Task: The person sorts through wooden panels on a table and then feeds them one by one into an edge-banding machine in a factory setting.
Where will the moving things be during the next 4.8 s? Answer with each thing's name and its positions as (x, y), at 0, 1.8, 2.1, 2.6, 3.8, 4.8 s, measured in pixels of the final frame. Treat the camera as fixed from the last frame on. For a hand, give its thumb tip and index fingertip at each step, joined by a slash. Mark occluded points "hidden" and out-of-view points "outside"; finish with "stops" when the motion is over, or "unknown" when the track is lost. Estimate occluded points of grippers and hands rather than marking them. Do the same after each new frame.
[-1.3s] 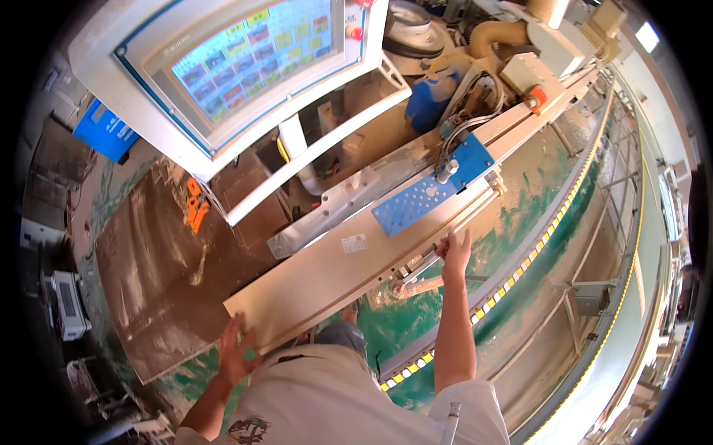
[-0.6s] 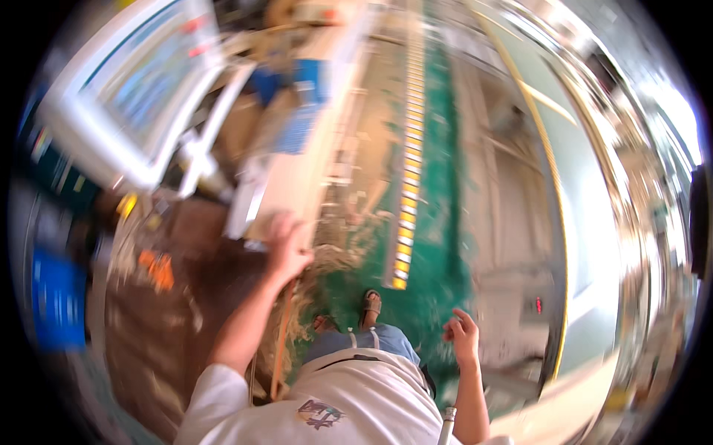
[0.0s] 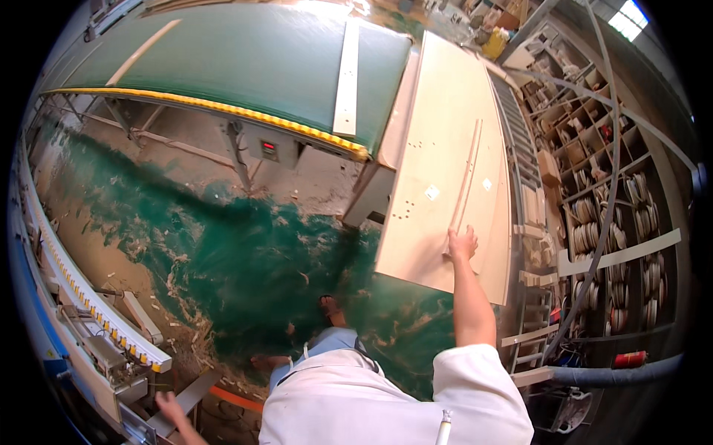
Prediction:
wide grooved wooden panel: (486, 189) (199, 368) outside (186, 434) (126, 400) (112, 396)
left hand: (168, 390)/(159, 387) (222, 398)/(217, 388) outside (187, 427)/(185, 420) (215, 441)/outside (146, 410)/(134, 410)
right hand: (452, 228)/(468, 227) (246, 243)/(242, 228) (142, 350)/(137, 330) (130, 379)/(118, 357) (90, 346)/(86, 333) (248, 195)/(248, 195)

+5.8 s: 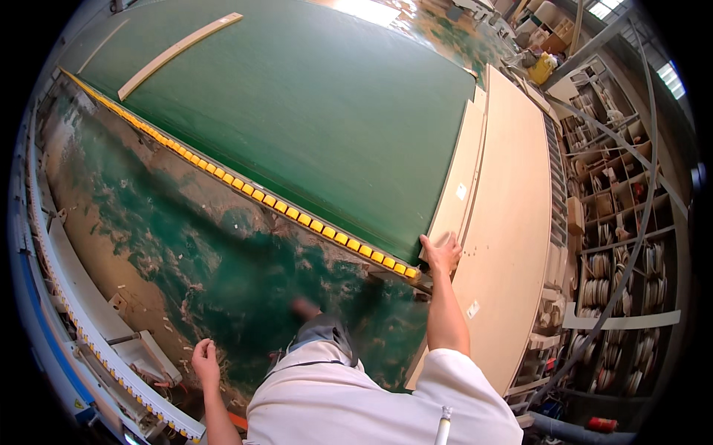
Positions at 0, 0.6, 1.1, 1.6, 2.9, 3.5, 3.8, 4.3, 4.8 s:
medium grooved wooden panel: (459, 178) (446, 181) (117, 402) outside outside hidden outside (126, 432) hidden
drilled wooden plank with end label: (176, 50) (176, 50) (176, 50) (176, 50) (176, 50) (176, 50) (176, 50) (176, 50) (460, 180)
left hand: (210, 344)/(208, 341) (232, 320)/(231, 317) (179, 294)/(187, 285) outside outside outside outside outside/(150, 441) (146, 357)/(149, 350)
right hand: (420, 238)/(453, 230) (452, 247)/(471, 236) (362, 344)/(338, 304) (147, 390)/(141, 366) (123, 417)/(114, 400) (115, 391)/(117, 387) (158, 353)/(162, 348) (416, 257)/(412, 254) (456, 252)/(444, 253)

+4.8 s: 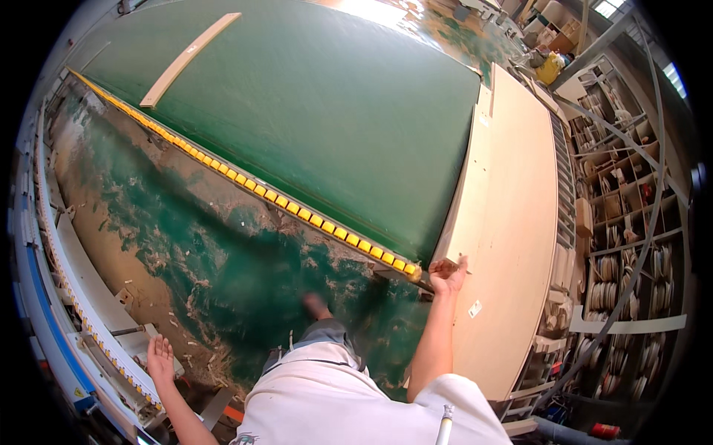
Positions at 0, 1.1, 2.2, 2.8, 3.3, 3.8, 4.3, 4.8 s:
drilled wooden plank with end label: (468, 184) (178, 439) outside (158, 442) (145, 430) (130, 418) hidden hidden
wooden plank with centre label: (189, 56) (189, 56) (189, 56) (189, 56) (189, 56) (189, 56) (189, 56) (462, 183)
left hand: (150, 342)/(154, 337) outside outside outside outside outside/(179, 444) (165, 439)/(163, 432) (195, 369)/(198, 365)
right hand: (462, 254)/(449, 254) (143, 360)/(141, 352) (147, 433)/(136, 414) (123, 409)/(115, 391) (116, 387)/(114, 378) (181, 329)/(181, 326) (341, 280)/(339, 274) (436, 250)/(468, 239)

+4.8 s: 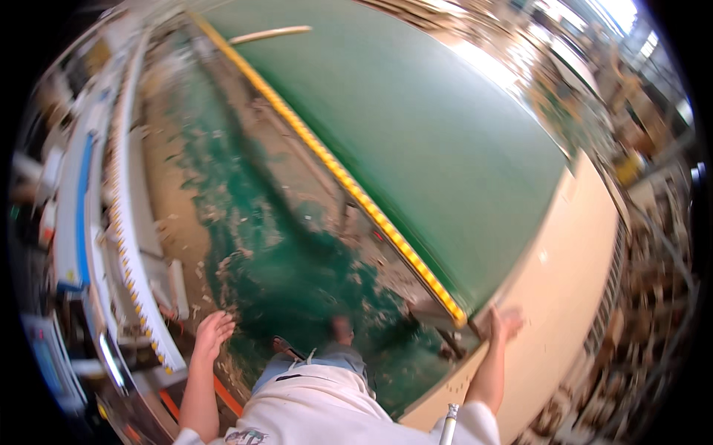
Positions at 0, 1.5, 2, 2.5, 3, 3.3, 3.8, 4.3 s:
wooden plank with centre label: (535, 254) (154, 415) (147, 406) (107, 380) (104, 354) (92, 351) (116, 344) hidden
left hand: (217, 315)/(222, 314) outside/(192, 442) (175, 430)/(177, 424) (184, 442)/(188, 435) (184, 444)/(187, 438) (168, 426)/(170, 420) (152, 396)/(151, 389) (140, 347)/(143, 342)
right hand: (490, 307)/(520, 307) (134, 340)/(118, 329) (126, 355)/(120, 333) (117, 345)/(118, 324) (104, 309)/(110, 304) (127, 306)/(130, 303) (273, 307)/(278, 300) (482, 301)/(473, 305)

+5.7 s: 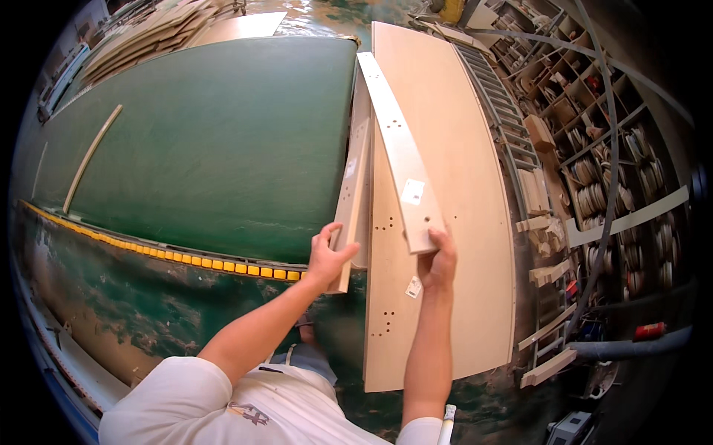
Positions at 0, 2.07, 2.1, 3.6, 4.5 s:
long narrow drilled wooden strip: (397, 145) outside outside outside hidden
left hand: (355, 249)/(338, 226) outside outside outside outside
right hand: (432, 229)/(429, 213) outside outside outside outside

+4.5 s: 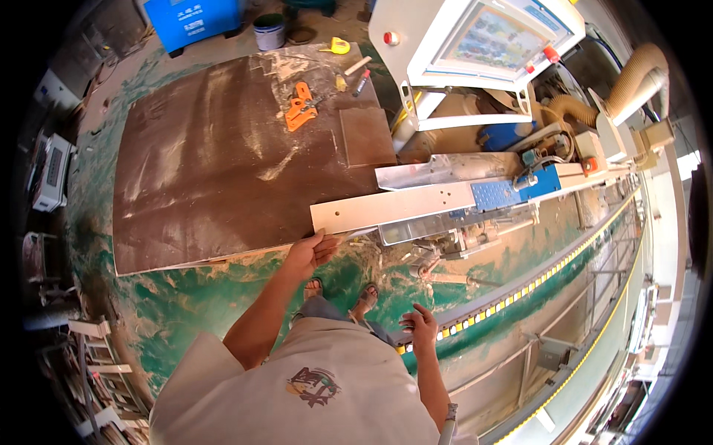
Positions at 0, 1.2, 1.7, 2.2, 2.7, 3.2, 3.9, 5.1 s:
long narrow drilled wooden strip: (446, 197) (479, 221) hidden hidden hidden hidden hidden hidden
left hand: (318, 231)/(333, 237) (448, 268)/(451, 267) outside outside outside outside outside outside
right hand: (414, 312)/(413, 304) (362, 425)/(364, 421) outside outside outside outside outside outside

